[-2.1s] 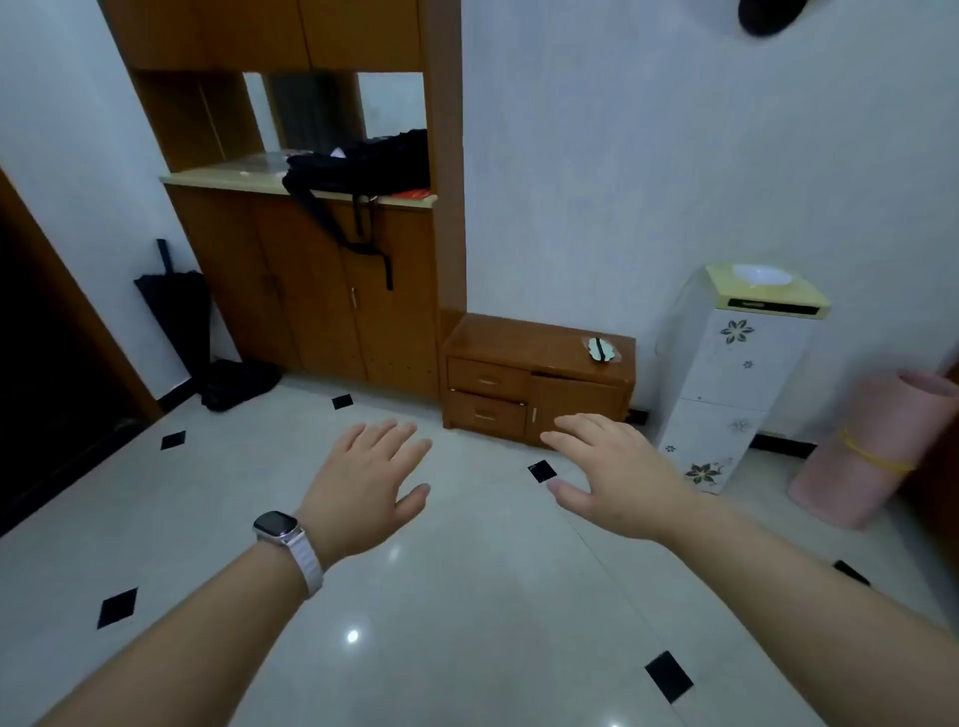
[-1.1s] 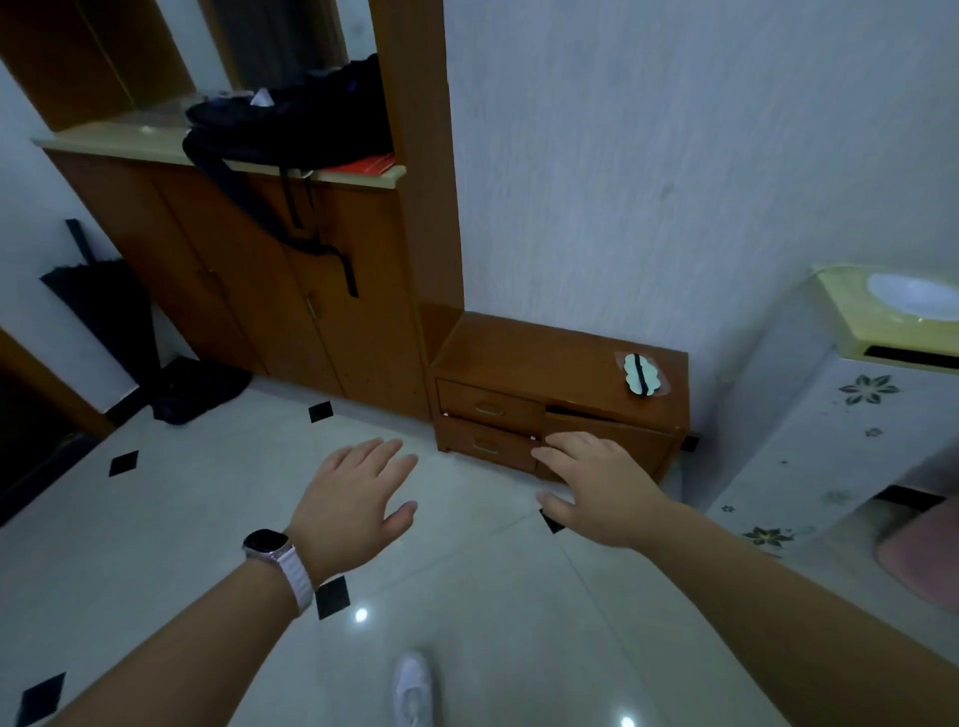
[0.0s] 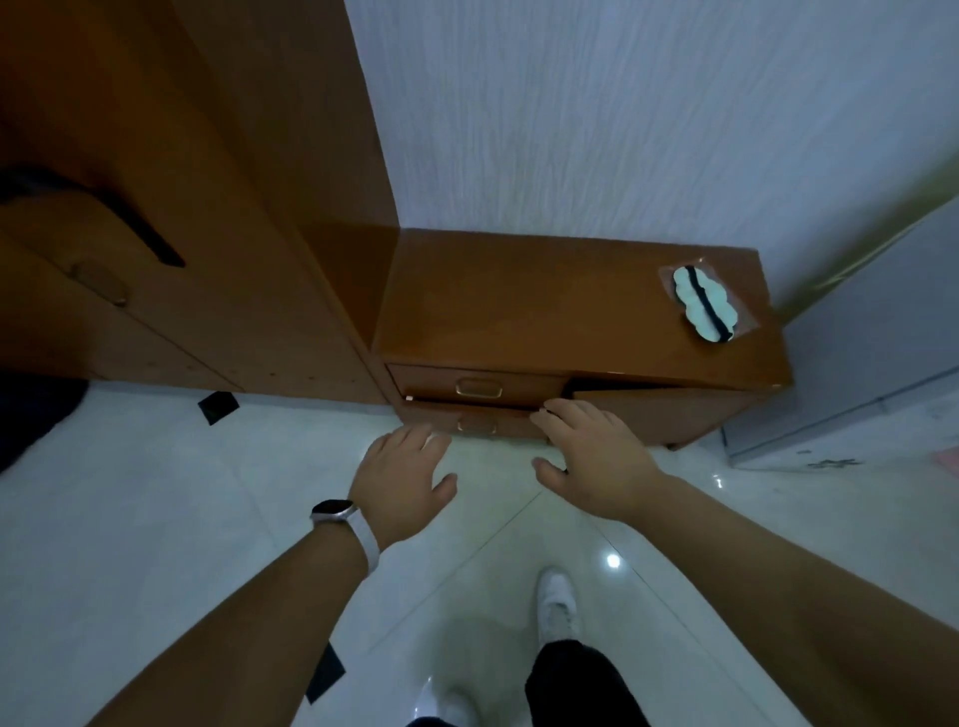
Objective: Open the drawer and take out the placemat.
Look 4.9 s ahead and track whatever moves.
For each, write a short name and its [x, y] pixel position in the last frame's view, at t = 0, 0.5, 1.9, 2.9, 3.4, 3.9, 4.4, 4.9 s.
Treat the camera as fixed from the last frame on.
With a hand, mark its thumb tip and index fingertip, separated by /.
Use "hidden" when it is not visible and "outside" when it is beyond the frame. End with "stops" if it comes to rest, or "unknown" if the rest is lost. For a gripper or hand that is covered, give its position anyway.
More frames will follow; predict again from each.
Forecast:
wooden drawer with metal handle: [477, 387] [465, 378] [476, 426] [473, 455] [469, 473] stops
left hand: [451, 477]/[443, 441] [483, 421]/[482, 395] [486, 486]/[486, 463] [485, 520]/[482, 498] [469, 473]/[467, 456] [461, 421]/[453, 401] [459, 427]/[450, 414] [443, 433]/[431, 415]
right hand: [536, 460]/[534, 416] [506, 397]/[503, 364] [492, 387]/[490, 347] [496, 388]/[491, 346] [496, 391]/[494, 351] [511, 403]/[509, 375] [518, 430]/[521, 405] [498, 441]/[515, 430]

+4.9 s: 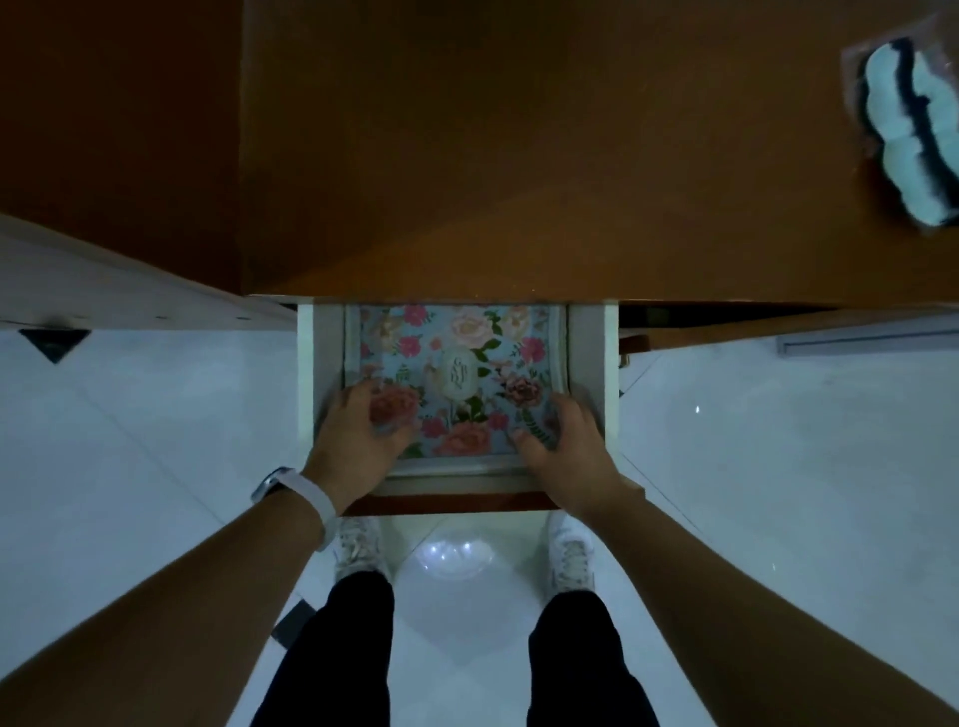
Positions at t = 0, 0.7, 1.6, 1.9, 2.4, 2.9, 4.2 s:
blue placemat with pink roses: [457, 375] [456, 375] [469, 377] [473, 381] [477, 378] [482, 386] hidden
left hand: [416, 422]/[390, 382] [409, 423]/[391, 393] [426, 406]/[378, 397] [425, 396]/[368, 400] [414, 394]/[369, 374] [414, 397]/[381, 361] unknown
right hand: [515, 433]/[539, 398] [519, 422]/[543, 397] [575, 425]/[579, 382] [585, 433]/[596, 393] [579, 431]/[592, 396] [591, 436]/[608, 406] outside

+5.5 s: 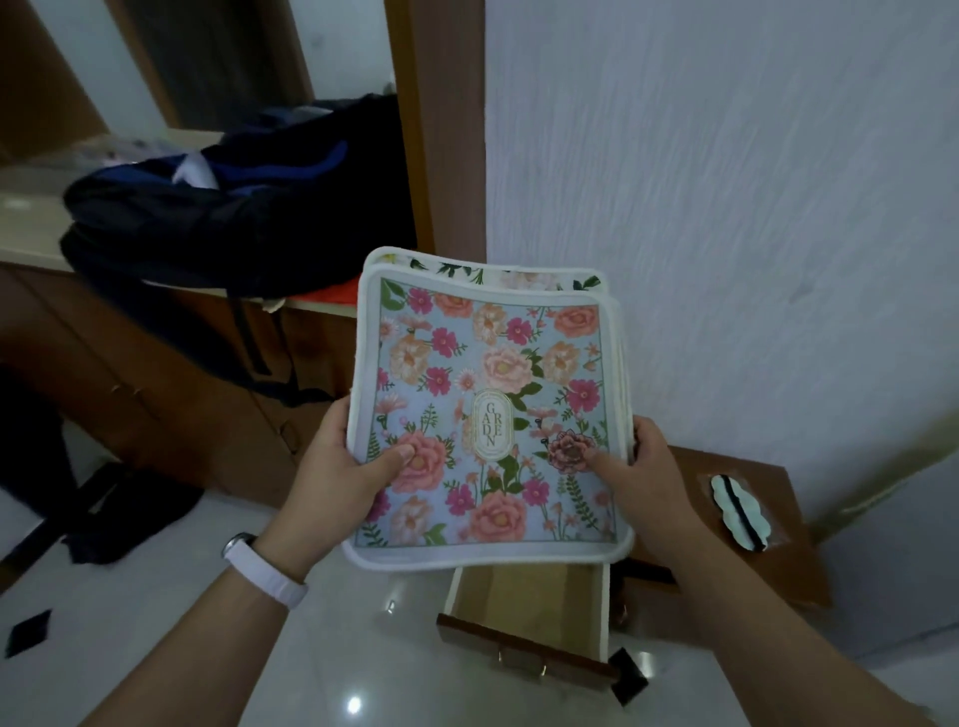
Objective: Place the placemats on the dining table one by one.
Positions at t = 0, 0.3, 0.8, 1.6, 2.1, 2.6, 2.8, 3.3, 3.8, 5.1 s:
blue placemat with pink roses: [490, 421] [470, 453] outside hidden hidden hidden hidden hidden hidden hidden
stack of leaf-patterned placemats: [494, 276] [427, 294] [25, 561] hidden hidden hidden hidden hidden hidden hidden
left hand: [408, 449]/[391, 402] [394, 506]/[357, 463] outside unknown
right hand: [584, 445]/[602, 426] [562, 449]/[573, 423] [377, 629]/[381, 599] unknown

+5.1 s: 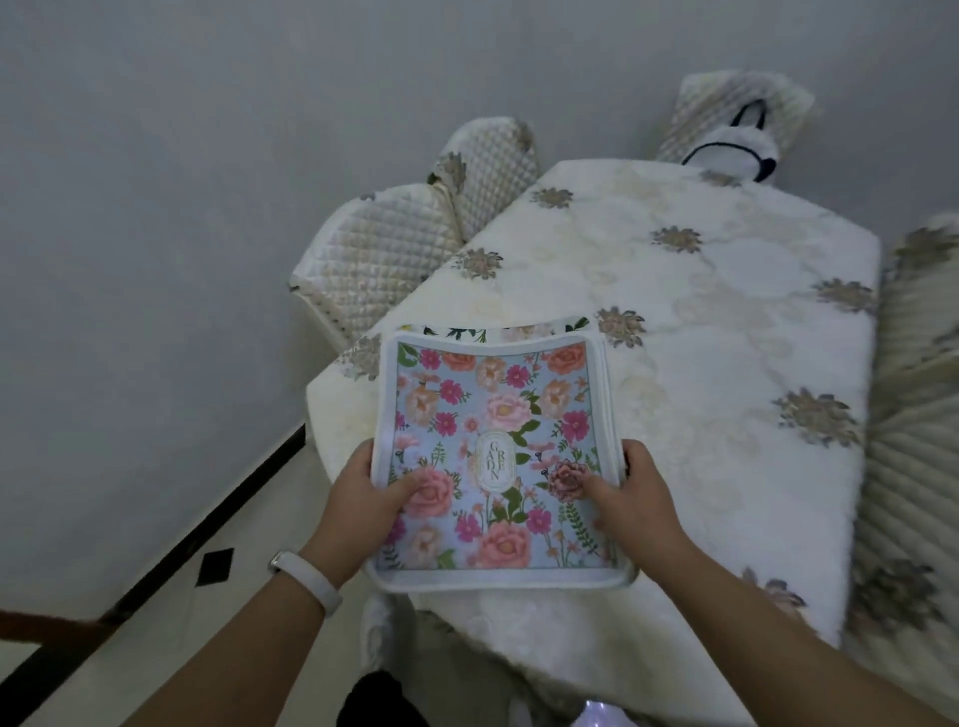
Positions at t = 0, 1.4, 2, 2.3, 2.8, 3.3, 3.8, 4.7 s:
blue placemat with pink roses: [494, 460] [492, 445] [497, 451] [499, 451] [500, 452] [541, 493] [635, 622] hidden
stack of leaf-patterned placemats: [494, 331] [548, 372] [550, 373] [550, 373] [550, 373] [550, 373] [550, 373] hidden
left hand: [425, 471]/[410, 448] [438, 409]/[437, 396] [436, 412]/[441, 406] [434, 420]/[444, 404] [452, 429]/[458, 410] [495, 459]/[505, 437] [563, 557]/[578, 528] outside
right hand: [570, 469]/[598, 452] [544, 494]/[566, 505] [543, 526]/[570, 515] [546, 521]/[563, 517] [561, 506]/[573, 497] [590, 574]/[614, 569] outside unknown

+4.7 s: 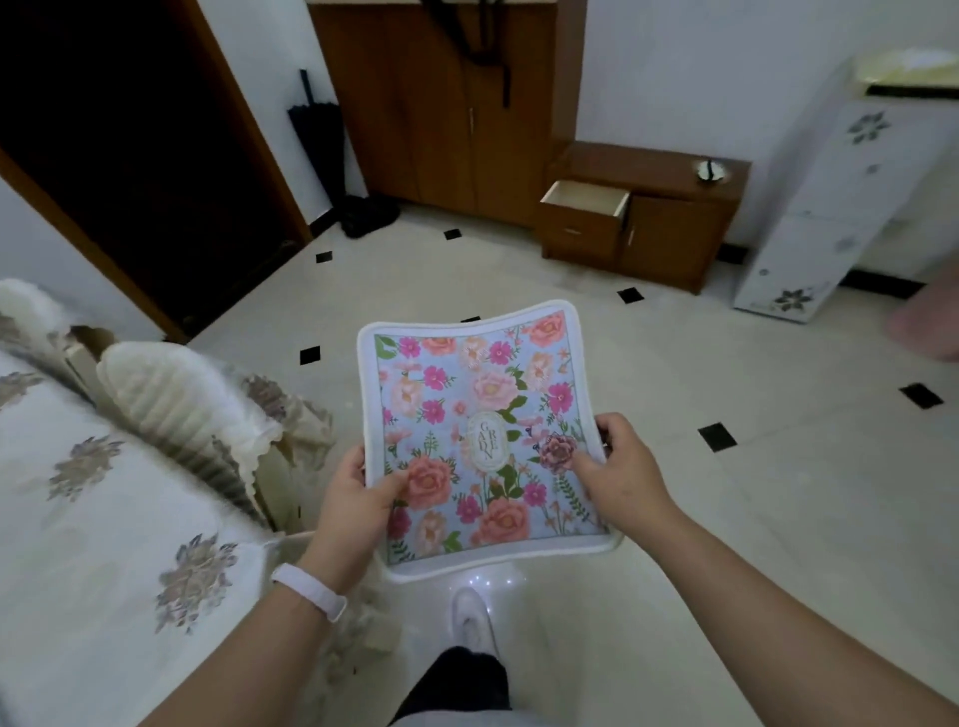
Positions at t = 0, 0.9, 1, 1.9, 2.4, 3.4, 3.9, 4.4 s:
blue placemat with pink roses: [485, 439] [425, 239] [416, 235] [320, 183] [209, 184] [82, 175] [7, 204] outside
left hand: [408, 469]/[402, 439] [381, 267]/[375, 252] [374, 262]/[367, 248] [295, 211]/[282, 201] [186, 216]/[171, 211] [71, 199]/[54, 195] [1, 231]/outside outside
right hand: [572, 449]/[578, 432] [482, 231]/[480, 219] [470, 226]/[468, 214] [361, 172]/[354, 162] [248, 164]/[242, 155] [115, 163]/[107, 155] [39, 186]/[29, 179] outside

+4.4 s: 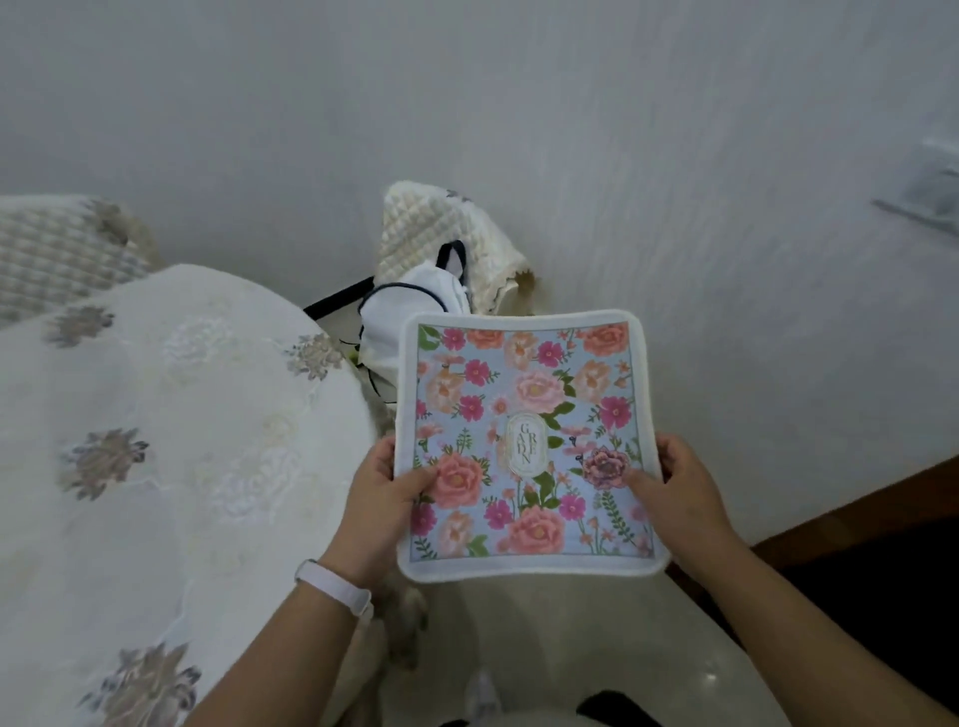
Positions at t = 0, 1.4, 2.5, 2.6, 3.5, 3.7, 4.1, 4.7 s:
blue placemat with pink roses: [524, 445] [345, 334] [276, 357] [275, 357] [252, 367] [251, 371] stops
left hand: [435, 466]/[427, 444] [310, 379]/[295, 380] [277, 395]/[252, 396] [280, 389]/[256, 393] [283, 399]/[254, 397] [283, 402]/[260, 406] [284, 411]/[266, 417] [296, 379]/[243, 394]
right hand: [627, 465]/[632, 452] [395, 294]/[389, 285] [297, 305]/[288, 302] [292, 306]/[284, 304] [247, 316]/[238, 317] [247, 318]/[238, 320] [245, 321]/[238, 324] [255, 370]/[226, 371]

